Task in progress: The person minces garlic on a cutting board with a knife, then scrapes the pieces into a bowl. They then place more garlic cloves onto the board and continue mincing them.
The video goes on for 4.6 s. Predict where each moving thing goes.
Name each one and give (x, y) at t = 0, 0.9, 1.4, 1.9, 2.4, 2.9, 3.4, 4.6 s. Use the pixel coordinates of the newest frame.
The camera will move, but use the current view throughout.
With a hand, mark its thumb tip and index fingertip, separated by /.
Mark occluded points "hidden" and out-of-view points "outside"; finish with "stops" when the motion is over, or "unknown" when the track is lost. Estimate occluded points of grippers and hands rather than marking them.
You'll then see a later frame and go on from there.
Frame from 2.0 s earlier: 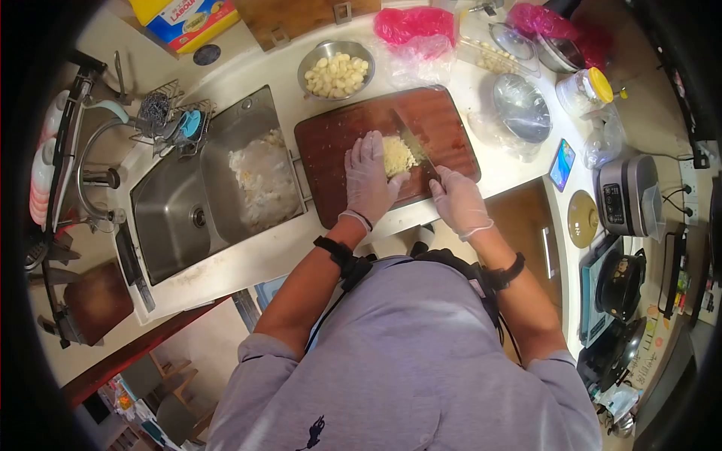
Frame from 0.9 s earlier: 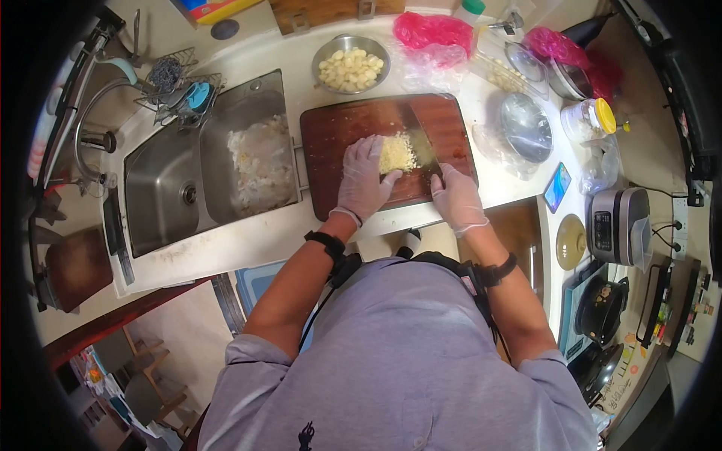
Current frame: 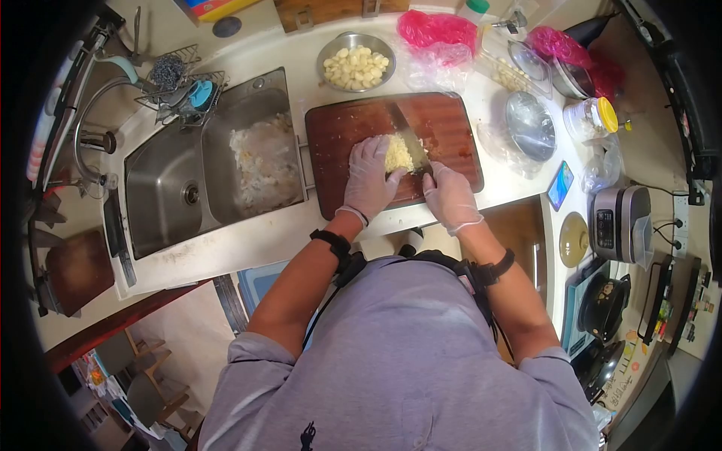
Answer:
steel cleaver knife: (410, 138) (418, 136) (406, 136) (411, 136) (403, 138) (396, 143) (417, 135) (425, 130)
right hand: (428, 175)/(430, 169) (437, 173)/(439, 169) (424, 173)/(426, 167) (429, 174)/(431, 168) (424, 176)/(426, 167) (417, 179)/(420, 174) (436, 173)/(437, 167) (442, 171)/(443, 167)

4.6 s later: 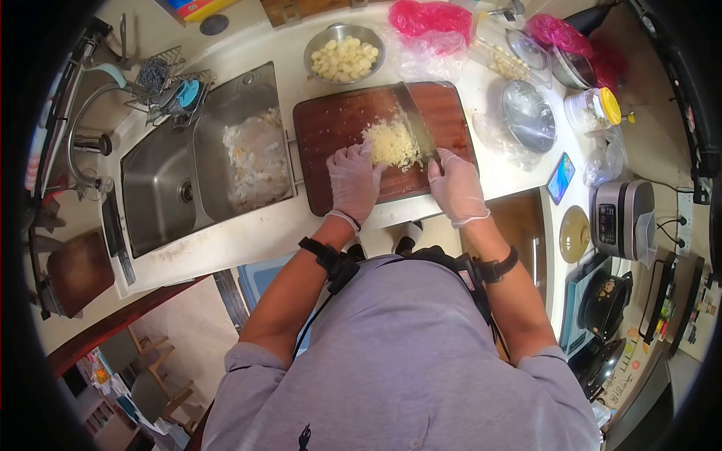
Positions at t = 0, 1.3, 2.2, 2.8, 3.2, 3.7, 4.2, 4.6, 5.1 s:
steel cleaver knife: (415, 122) (414, 117) (392, 130) (385, 132) (390, 132) (377, 137) (384, 135) (374, 145) (389, 135)
left hand: (383, 166)/(366, 139) (378, 167)/(357, 140) (369, 164)/(363, 155) (368, 167)/(361, 159) (365, 173)/(357, 163) (360, 176)/(353, 167) (369, 164)/(361, 157) (340, 173)/(337, 164) (358, 185)/(358, 169)
right hand: (433, 163)/(435, 159) (433, 155)/(434, 150) (416, 164)/(419, 157) (408, 167)/(412, 164) (413, 166)/(418, 163) (401, 174)/(406, 173) (407, 170)/(411, 167) (403, 176)/(405, 175) (412, 165)/(414, 158)

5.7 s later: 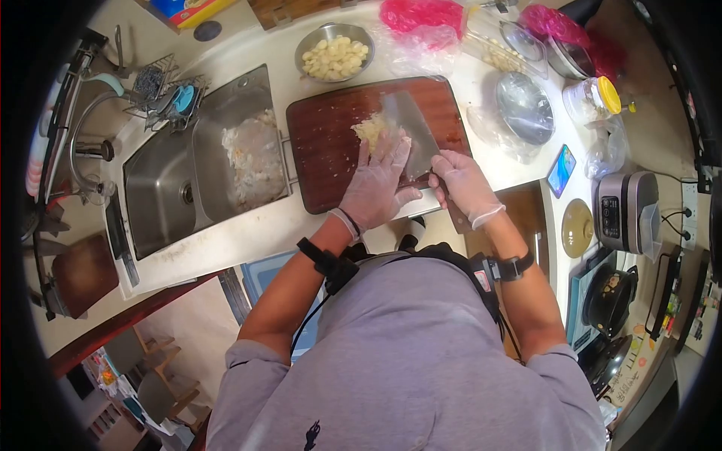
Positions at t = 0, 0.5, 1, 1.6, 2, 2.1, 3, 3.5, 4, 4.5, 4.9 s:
steel cleaver knife: (412, 134) (420, 110) (397, 147) (425, 104) (400, 126) (390, 106) (423, 151) (430, 159) (426, 170) (435, 146) (445, 163)
pile of minced garlic: (371, 132) (385, 141) (385, 141) (391, 135) (387, 134) (387, 134) (387, 134) (387, 134) (387, 134) (387, 134) (395, 141)
left hand: (419, 193)/(403, 140) (367, 142)/(360, 130) (335, 133)/(391, 137) (395, 152)/(388, 134) (360, 166)/(359, 149) (357, 166)/(357, 147) (383, 160)/(377, 130) (414, 180)/(419, 136) (422, 183)/(421, 137) (354, 121)/(350, 101) (373, 134)/(376, 112)
right hand: (434, 160)/(423, 167) (450, 144)/(438, 144) (440, 168)/(428, 156) (454, 131)/(451, 115) (451, 143)/(438, 128) (442, 128)/(429, 113) (469, 173)/(448, 154) (458, 183)/(437, 166) (438, 190)/(417, 176) (463, 182)/(462, 164) (449, 199)/(447, 204)

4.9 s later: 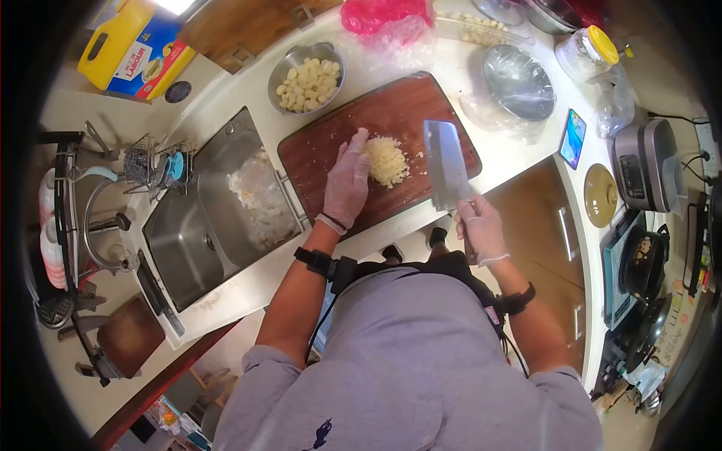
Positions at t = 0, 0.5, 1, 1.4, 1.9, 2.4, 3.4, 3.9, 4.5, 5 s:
steel cleaver knife: (447, 165) (399, 187) (444, 164) (551, 114) (555, 105) (460, 137) (370, 183) (447, 155) (388, 202) (389, 203)
pile of minced garlic: (386, 161) (378, 153) (423, 122) (469, 104) (508, 91) stops
left hand: (364, 157)/(361, 132) (393, 152)/(367, 123) (442, 111)/(428, 86) (536, 71)/(528, 59) (513, 60)/(513, 46) (410, 179)/(405, 156) (335, 210)/(327, 206) (322, 192)/(314, 176) (350, 216)/(344, 210) (359, 202)/(354, 200)
right hand: (459, 202)/(458, 207) (408, 210)/(405, 205) (454, 186)/(447, 179) (559, 145)/(549, 147) (565, 143)/(554, 144) (494, 161)/(489, 166) (411, 177)/(410, 174) (479, 177)/(478, 182) (424, 217)/(426, 216) (426, 216)/(425, 216)

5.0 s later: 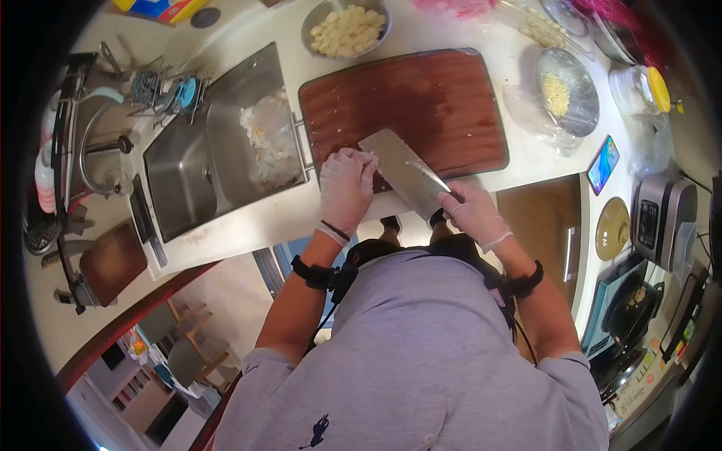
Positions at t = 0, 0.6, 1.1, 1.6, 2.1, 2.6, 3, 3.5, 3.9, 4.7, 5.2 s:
steel cleaver knife: (405, 173) (584, 133) (596, 145) (576, 123) (487, 136) (477, 128) (477, 128) (456, 113) (445, 106) (413, 99) (410, 101)
handful of peeled garlic cloves: hidden hidden hidden hidden hidden hidden (356, 20) (407, 112) (401, 120) (395, 115) (396, 115)
left hand: (374, 164)/(369, 161) (558, 126)/(568, 104) (567, 119)/(565, 85) (460, 50)/(452, 49) (376, 35)/(368, 15) (375, 27)/(366, 14) (363, 12)/(356, 2) (405, 117)/(403, 107) (408, 136)/(382, 92) (404, 122)/(389, 102) (401, 121)/(393, 104)
right hand: (441, 197)/(439, 196) (592, 176)/(587, 171) (604, 183)/(595, 180) (593, 168)/(587, 170) (511, 172)/(512, 167) (501, 167)/(501, 166) (500, 168)/(502, 168) (487, 149)/(488, 142) (472, 147)/(475, 139) (446, 135)/(452, 133) (439, 144)/(448, 145)

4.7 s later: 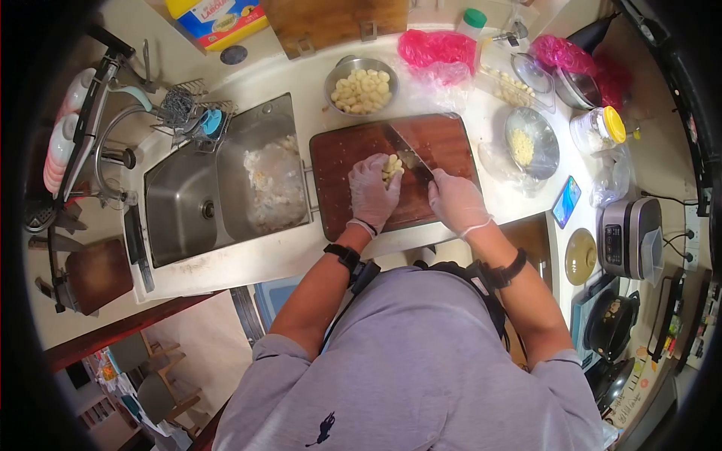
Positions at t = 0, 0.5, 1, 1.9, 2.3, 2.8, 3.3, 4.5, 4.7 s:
steel cleaver knife: (408, 154) (404, 157) (404, 153) (402, 151) (402, 146) (397, 151) (403, 148) (400, 146) (394, 152)
right hand: (433, 184)/(437, 183) (427, 192)/(434, 194) (428, 182)/(434, 182) (424, 180)/(429, 179) (426, 176)/(432, 175) (420, 184)/(426, 183) (423, 177)/(430, 177) (424, 176)/(430, 175) (419, 181)/(424, 180)

